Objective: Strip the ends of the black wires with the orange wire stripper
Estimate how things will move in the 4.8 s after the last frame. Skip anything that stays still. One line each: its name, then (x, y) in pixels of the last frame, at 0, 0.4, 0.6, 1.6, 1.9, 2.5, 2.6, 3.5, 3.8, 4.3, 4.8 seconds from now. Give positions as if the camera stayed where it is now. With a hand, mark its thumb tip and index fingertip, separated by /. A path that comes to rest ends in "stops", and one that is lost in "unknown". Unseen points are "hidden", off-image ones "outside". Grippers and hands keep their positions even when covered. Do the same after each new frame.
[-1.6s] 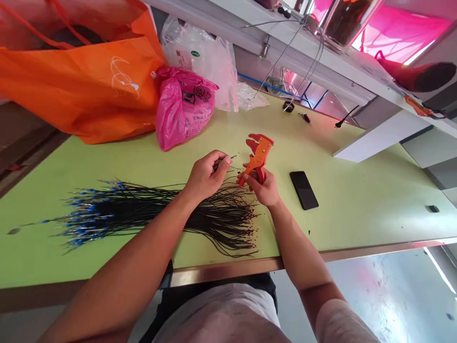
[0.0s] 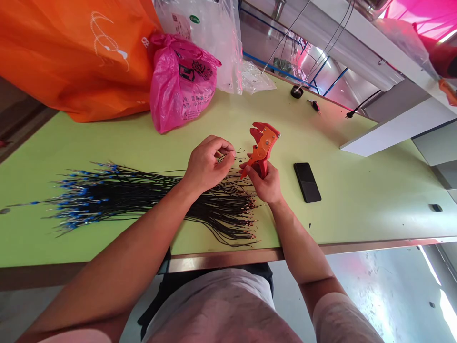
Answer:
orange wire stripper: (261, 151) (251, 154) (252, 153) (255, 151) (253, 153) (235, 165) (234, 167) (234, 173) (235, 175) (235, 173) (273, 147)
left hand: (234, 155)/(233, 154) (237, 154)/(235, 154) (238, 154)/(236, 155) (238, 152)/(237, 155) (242, 153)/(237, 156) (242, 166)/(235, 164) (242, 166)/(235, 164) (241, 173)/(237, 169) (244, 174)/(239, 169) (243, 174)/(237, 170) (236, 153)/(232, 153)
right hand: (246, 166)/(247, 159) (238, 173)/(240, 166) (238, 174)/(238, 166) (242, 169)/(243, 164) (249, 169)/(249, 157) (250, 172)/(251, 156) (251, 171)/(251, 157) (250, 172)/(251, 161) (249, 172)/(250, 162) (249, 175)/(250, 173) (259, 162)/(258, 154)

